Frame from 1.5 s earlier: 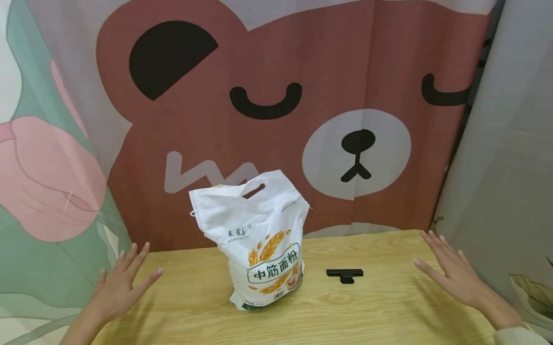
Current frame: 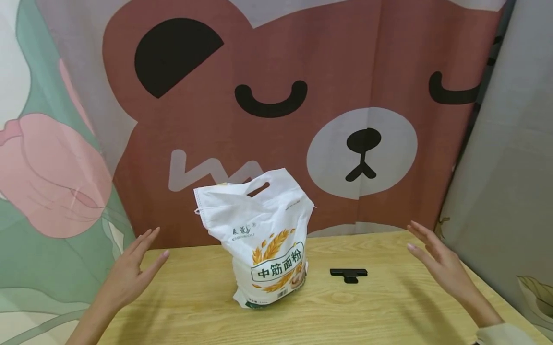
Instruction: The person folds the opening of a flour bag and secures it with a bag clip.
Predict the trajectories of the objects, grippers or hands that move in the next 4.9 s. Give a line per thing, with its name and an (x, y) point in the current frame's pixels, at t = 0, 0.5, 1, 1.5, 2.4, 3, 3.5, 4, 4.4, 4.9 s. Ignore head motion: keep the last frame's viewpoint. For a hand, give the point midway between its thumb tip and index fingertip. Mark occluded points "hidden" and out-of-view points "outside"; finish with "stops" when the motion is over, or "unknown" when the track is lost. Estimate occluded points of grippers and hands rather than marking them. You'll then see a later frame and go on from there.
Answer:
left hand: (165, 240) (166, 238) (168, 233) (169, 232) (170, 233) (170, 227) (173, 223) (175, 219) (177, 218) (179, 215)
right hand: (415, 234) (414, 234) (414, 232) (410, 232) (401, 233) (396, 229) (392, 232) (385, 231) (382, 230) (377, 229)

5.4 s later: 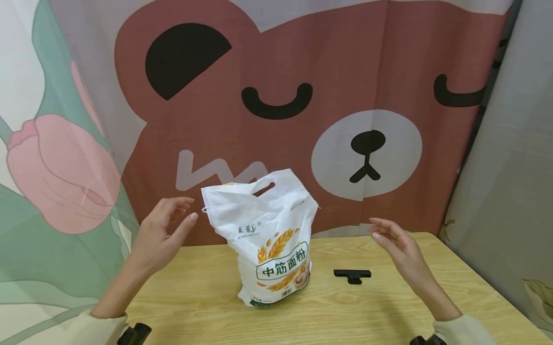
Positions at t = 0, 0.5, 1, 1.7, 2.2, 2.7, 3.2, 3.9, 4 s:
left hand: (195, 209) (200, 207) (204, 203) (210, 200) (217, 198) (221, 194) (231, 189) (247, 186) (248, 185)
right hand: (377, 227) (372, 226) (368, 225) (362, 223) (359, 221) (353, 221) (348, 220) (338, 219) (338, 219)

